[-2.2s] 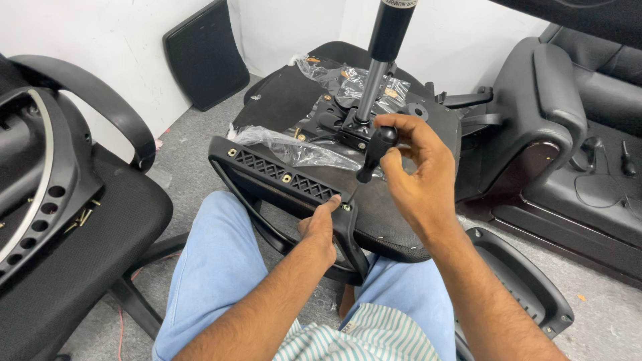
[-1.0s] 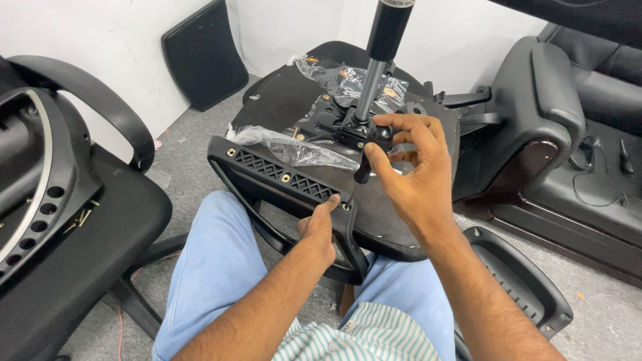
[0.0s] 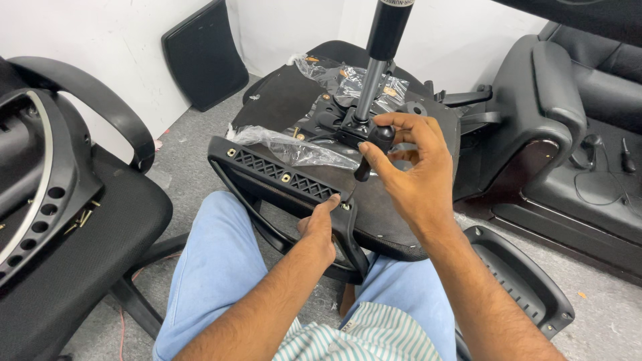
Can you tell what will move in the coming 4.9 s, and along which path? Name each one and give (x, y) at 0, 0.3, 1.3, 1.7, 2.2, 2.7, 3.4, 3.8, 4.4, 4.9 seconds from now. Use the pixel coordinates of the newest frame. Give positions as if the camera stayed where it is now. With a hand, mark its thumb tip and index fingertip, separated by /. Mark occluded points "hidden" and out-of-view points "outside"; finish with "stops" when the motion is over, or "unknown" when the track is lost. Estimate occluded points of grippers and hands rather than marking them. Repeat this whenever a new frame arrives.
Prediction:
right hand: (366, 151)/(377, 124) (383, 147)/(384, 117) (380, 146)/(371, 120) (372, 148)/(376, 118) (366, 153)/(376, 118) (372, 148)/(375, 119) (373, 147)/(373, 122) (387, 146)/(385, 117) (381, 147)/(384, 118) (377, 148)/(392, 110)

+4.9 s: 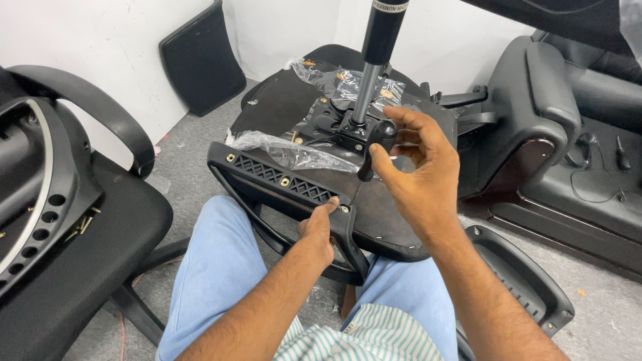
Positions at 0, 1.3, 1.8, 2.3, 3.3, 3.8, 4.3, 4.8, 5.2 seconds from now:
black-handled screwdriver: (365, 174) hidden (414, 180) (417, 180) (425, 172) (353, 201) (410, 228) hidden hidden
left hand: (336, 199)/(318, 219) (332, 202)/(326, 213) (322, 197)/(317, 221) (323, 201)/(315, 220) (328, 203)/(323, 214) (327, 205)/(317, 216) (332, 200)/(323, 214) (327, 198)/(319, 209) (326, 195)/(320, 211)
right hand: (374, 150)/(388, 112) (348, 214)/(341, 209) (345, 214)/(339, 210) (345, 217)/(343, 211) (346, 218)/(342, 216) (343, 219)/(341, 216) (351, 213)/(351, 198) (346, 245)/(344, 193) (326, 226)/(344, 193)

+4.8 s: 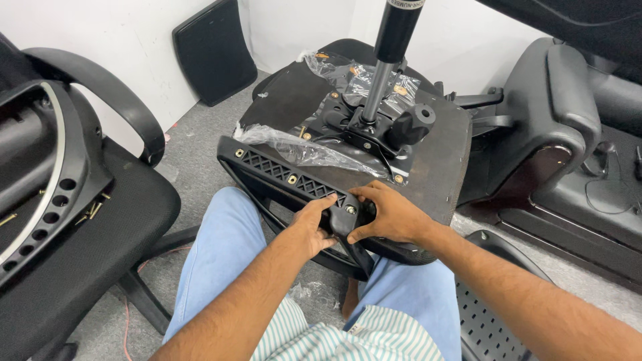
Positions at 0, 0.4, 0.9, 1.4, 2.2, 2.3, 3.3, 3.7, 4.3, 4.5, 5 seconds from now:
black-handled screwdriver: hidden hidden hidden hidden hidden hidden (410, 255) (409, 257) (400, 256) (396, 257) (392, 257)
left hand: (334, 196)/(325, 206) (333, 193)/(326, 208) (335, 193)/(332, 205) (340, 198)/(337, 212) (344, 201)/(330, 216) (346, 202)/(334, 217) (345, 200)/(334, 216) (345, 199)/(335, 212) (346, 202)/(331, 219) (348, 206)/(326, 216) (360, 219)/(354, 200)
right hand: (352, 244)/(352, 191) (332, 224)/(352, 192) (330, 242)/(349, 191) (329, 239)/(351, 188) (330, 235)/(351, 186) (329, 231)/(350, 186) (364, 200)/(359, 204) (359, 200)/(363, 209) stops

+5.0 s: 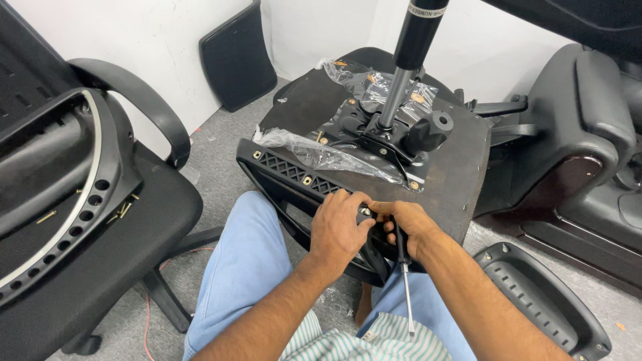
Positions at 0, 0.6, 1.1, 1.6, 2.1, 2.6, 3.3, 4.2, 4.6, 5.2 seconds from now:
black plastic armrest with lattice mount: (304, 205) (302, 205) (297, 209) (304, 209) (303, 208) (302, 207) (305, 207) (302, 212) (291, 225) (294, 239)
small metal screw: (366, 212) (364, 210) (338, 195) (145, 216) (142, 205) (138, 202) hidden hidden hidden hidden
left hand: (373, 222)/(366, 204) (367, 212)/(358, 209) (339, 199)/(330, 194) (150, 214)/(144, 212) (146, 210)/(141, 210) (146, 208)/(141, 209) (302, 184)/(299, 191) (325, 199)/(321, 202) (315, 219)/(308, 212) (311, 234)/(306, 228)
right hand: (372, 204)/(378, 213) (369, 203)/(375, 213) (367, 204)/(376, 217) (368, 205)/(374, 216) (366, 205)/(370, 215) (365, 205)/(370, 214) (367, 207)/(365, 211) (370, 200)/(369, 216) (382, 201)/(375, 202) (381, 201)/(374, 203)

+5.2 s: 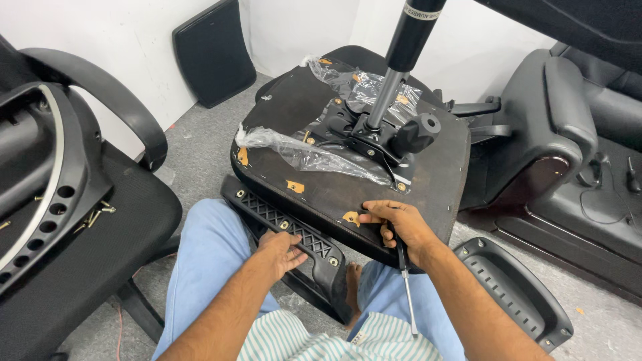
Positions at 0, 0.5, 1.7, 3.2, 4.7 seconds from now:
black plastic armrest with lattice mount: (281, 244) (286, 245) (307, 271) (323, 276) (323, 276)
left hand: (298, 238)/(293, 232) (306, 243)/(309, 247) (318, 256)/(324, 257) (324, 147)/(318, 139) (147, 202)/(137, 198)

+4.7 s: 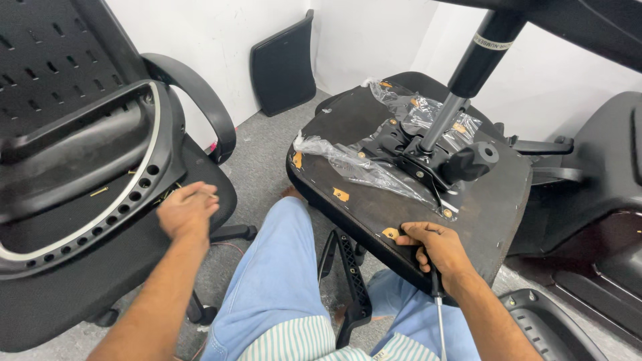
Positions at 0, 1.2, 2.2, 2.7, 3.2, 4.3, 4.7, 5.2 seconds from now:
black-handled screwdriver: (437, 294) (432, 292) (510, 317) (510, 315) (511, 323) (508, 290) (514, 312) (510, 360)
office chair seat with gas lift and base: (414, 166) (414, 166) (412, 165) (418, 166) (418, 166) (405, 175) (410, 179) (422, 189)
left hand: (211, 188)/(204, 183) (169, 209)/(173, 203) (360, 240)/(387, 210) (400, 269)/(442, 238) (394, 266)/(449, 248) (418, 312)/(449, 253) (397, 321)/(441, 262) (368, 323)/(424, 276)
right hand: (409, 227)/(404, 233) (406, 225)/(400, 231) (482, 247)/(500, 246) (483, 241)/(486, 265) (475, 248)/(479, 265) (495, 220)/(498, 239) (496, 233)/(502, 251) (488, 267)/(492, 294)

